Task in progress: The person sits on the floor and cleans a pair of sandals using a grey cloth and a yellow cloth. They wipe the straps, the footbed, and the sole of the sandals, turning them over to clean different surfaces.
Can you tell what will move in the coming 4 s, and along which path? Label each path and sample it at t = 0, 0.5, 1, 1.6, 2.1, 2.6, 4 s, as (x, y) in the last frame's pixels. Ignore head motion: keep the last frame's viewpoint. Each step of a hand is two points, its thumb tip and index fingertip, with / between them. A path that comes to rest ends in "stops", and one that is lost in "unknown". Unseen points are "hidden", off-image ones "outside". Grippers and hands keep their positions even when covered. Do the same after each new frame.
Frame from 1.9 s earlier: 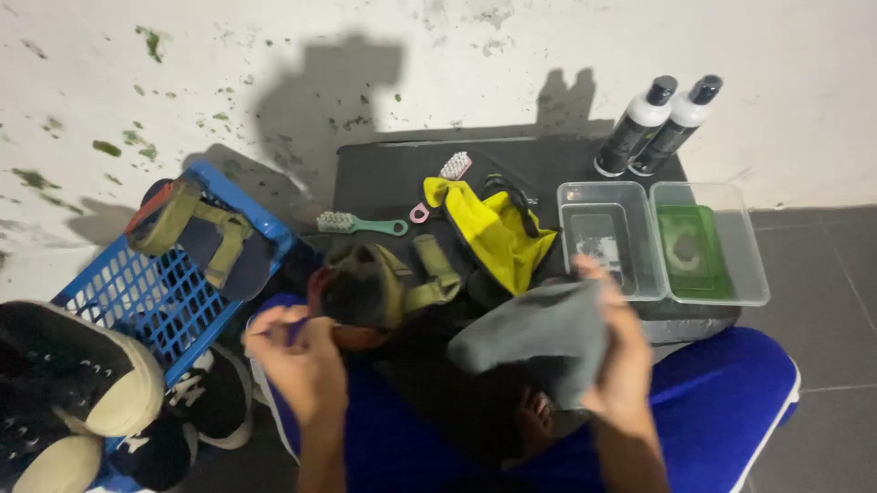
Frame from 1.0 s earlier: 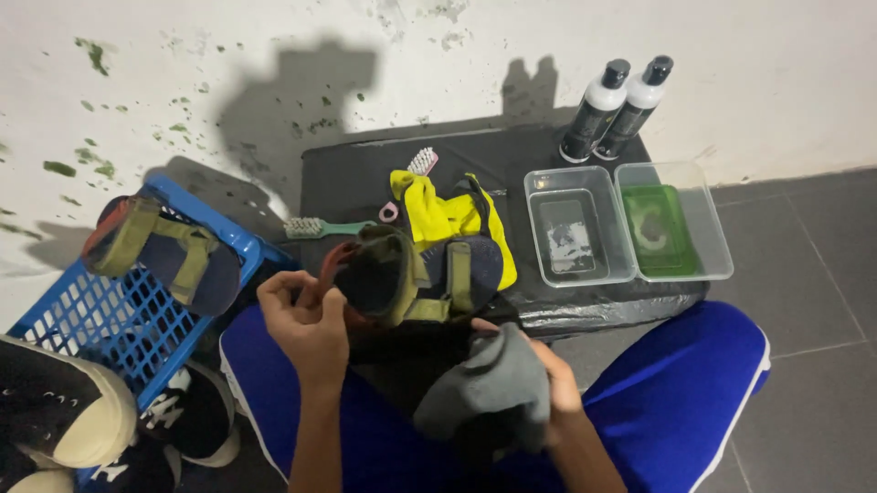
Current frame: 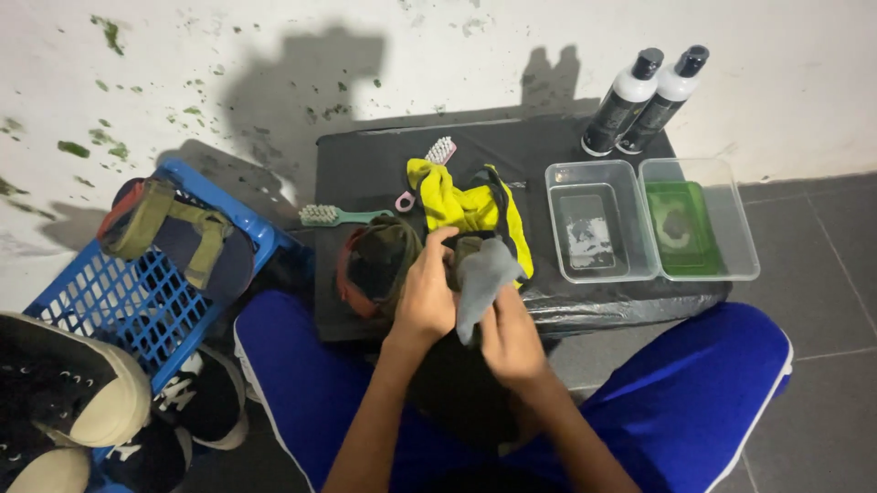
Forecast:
navy sandal with olive straps and red heel strap: (411, 267) (406, 265) (420, 257) (432, 263) (427, 266) (426, 263) (424, 258)
grey cloth: (482, 281) (485, 263) (481, 255) (496, 221) (491, 261) (492, 277) (487, 264)
left hand: (466, 283)/(453, 226) (471, 291)/(471, 234) (458, 308)/(445, 257) (469, 308)/(450, 267) (470, 302)/(447, 267) (470, 306)/(446, 267) (460, 292)/(446, 255)
right hand: (485, 304)/(489, 270) (473, 292)/(484, 260) (460, 284)/(485, 240) (488, 242)/(497, 213) (481, 291)/(484, 263) (482, 310)/(480, 280) (483, 289)/(468, 278)

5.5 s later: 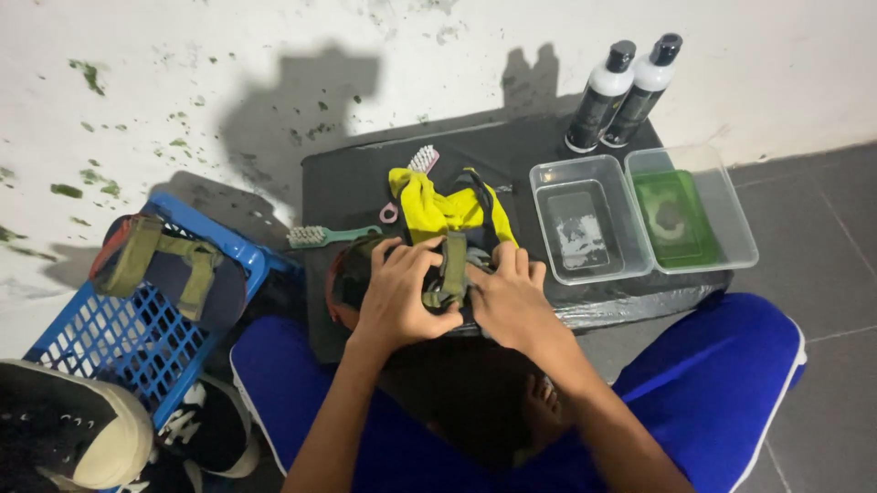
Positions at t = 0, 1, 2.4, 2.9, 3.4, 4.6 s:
navy sandal with olive straps and red heel strap: (417, 278) (416, 277) (417, 277) (415, 280) (416, 280) (435, 283)
grey cloth: (478, 266) (487, 266) (489, 252) (487, 257) (487, 266) (550, 385)
left hand: (456, 306)/(442, 267) (456, 307)/(440, 266) (455, 311)/(439, 271) (453, 313)/(439, 273) (454, 313)/(440, 272) (440, 305)/(423, 283)
right hand: (475, 293)/(463, 281) (479, 301)/(475, 262) (482, 284)/(483, 243) (486, 294)/(487, 253) (486, 301)/(484, 266) (586, 355)/(530, 353)

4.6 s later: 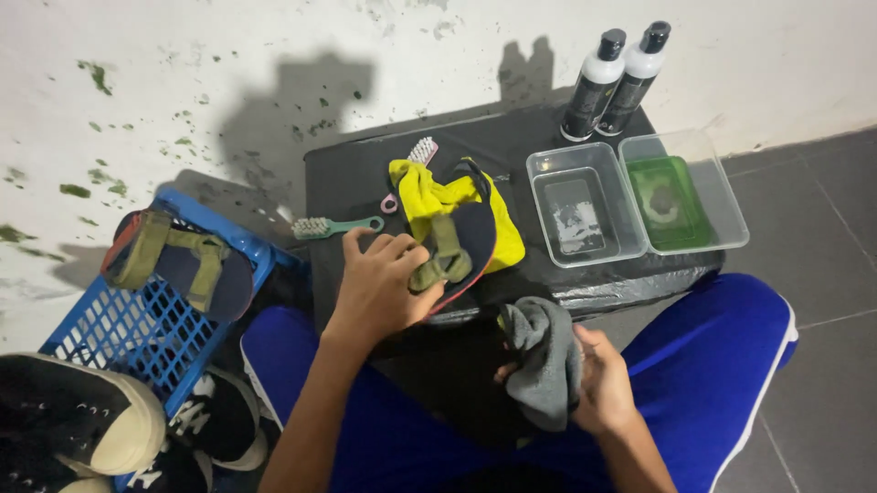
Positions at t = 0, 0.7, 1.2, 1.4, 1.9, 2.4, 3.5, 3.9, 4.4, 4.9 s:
navy sandal with olive straps and red heel strap: (432, 263) (453, 263) (454, 259) (451, 256) (455, 256) (462, 257) (451, 251) (456, 250) (455, 261) (456, 265)
grey cloth: (543, 359) (498, 303) (488, 299) (481, 303) (482, 310) (482, 304) (480, 285) (495, 314) (544, 348) (539, 378)
left hand: (437, 284)/(420, 263) (481, 277)/(458, 265) (477, 290)/(469, 259) (471, 285)/(467, 254) (477, 284)/(470, 253) (473, 285)/(473, 251) (467, 276)/(470, 246) (458, 263)/(468, 242) (432, 305)/(450, 260) (443, 283)/(457, 244)
right hand: (577, 329)/(524, 329) (506, 320)/(492, 287) (490, 321)/(476, 295) (489, 311)/(469, 288) (493, 310)/(480, 292) (486, 313)/(480, 291) (473, 286)/(503, 271) (495, 319)/(511, 309) (549, 344)/(538, 333) (554, 356)/(533, 355)

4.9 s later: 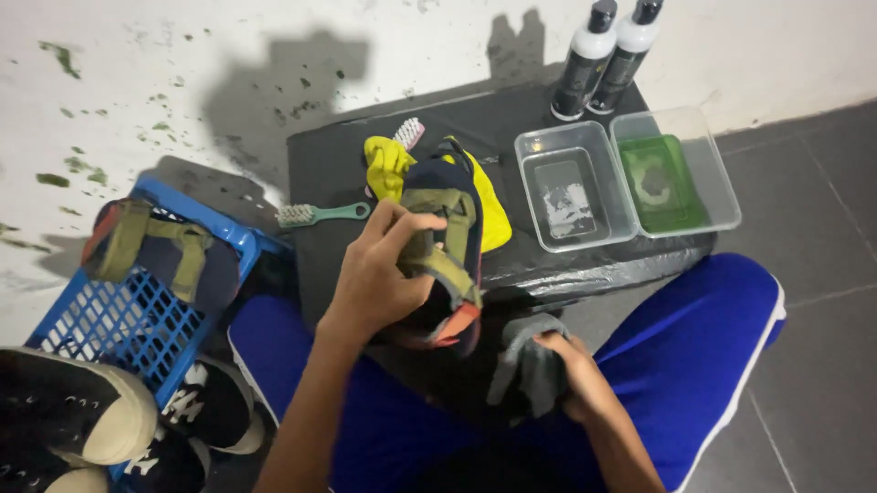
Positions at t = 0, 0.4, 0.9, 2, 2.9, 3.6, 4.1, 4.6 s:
navy sandal with olive straps and red heel strap: (438, 249) (424, 224) (431, 222) (417, 208) (413, 218) (410, 212) (413, 216) (415, 219)
grey cloth: (529, 362) (529, 346) (537, 336) (463, 258) (473, 277) (444, 282) (463, 278) (450, 274)
left hand: (427, 268)/(439, 228) (450, 237)/(442, 201) (464, 279)/(451, 270) (447, 239)/(432, 229) (445, 243)/(430, 242) stops
right hand: (543, 340)/(523, 339) (560, 323)/(536, 328) (564, 326)/(557, 321) (467, 274)/(447, 247) (477, 296)/(460, 270) (415, 317)/(444, 260) (467, 319)/(458, 276) (468, 300)/(456, 248)

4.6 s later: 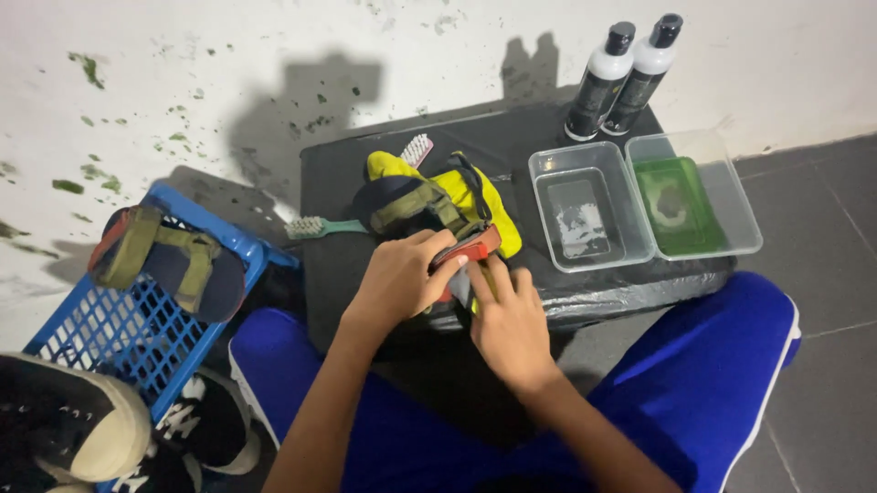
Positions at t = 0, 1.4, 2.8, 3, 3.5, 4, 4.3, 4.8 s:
grey cloth: (462, 288) (502, 295) (528, 356) (525, 275) (458, 255) (448, 245) (444, 242) (445, 233)
left hand: (462, 258)/(449, 256) (458, 260)/(443, 252) (438, 237)/(423, 215) (441, 239)/(416, 224) (447, 249)/(421, 233) (405, 231)/(385, 198) (404, 220)/(386, 206) (398, 212)/(389, 196)
right hand: (479, 314)/(469, 261) (502, 329)/(516, 289) (561, 370)/(533, 371) (519, 322)/(518, 304) (378, 342)/(431, 256) (386, 300)/(420, 255) (356, 293)/(431, 267) (377, 307)/(434, 256)

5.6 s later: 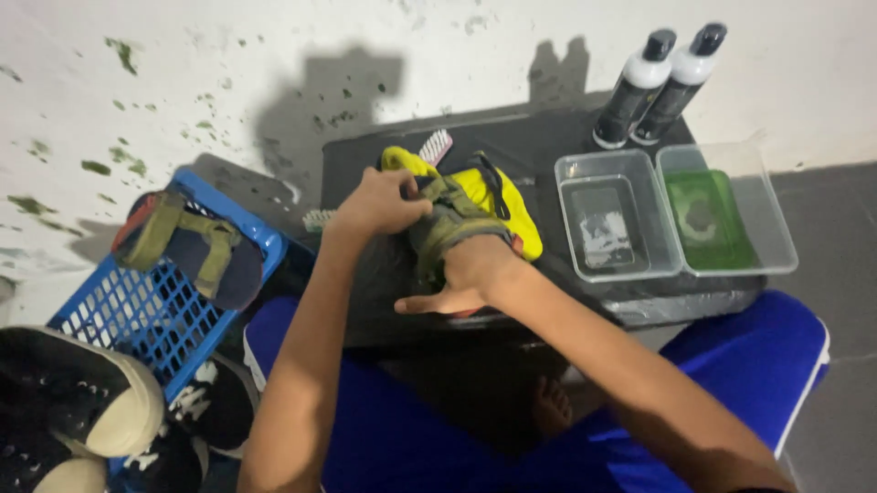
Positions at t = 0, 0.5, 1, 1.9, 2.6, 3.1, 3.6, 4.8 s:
grey cloth: (441, 226) (471, 255) (451, 216) hidden hidden (477, 249) hidden (496, 285)
right hand: (383, 307)/(439, 258) (406, 334)/(477, 284) (370, 293)/(440, 262) (386, 283)/(428, 234) (386, 261)/(422, 215) (406, 339)/(473, 291) (372, 266)/(421, 227) (519, 246)/(511, 245)

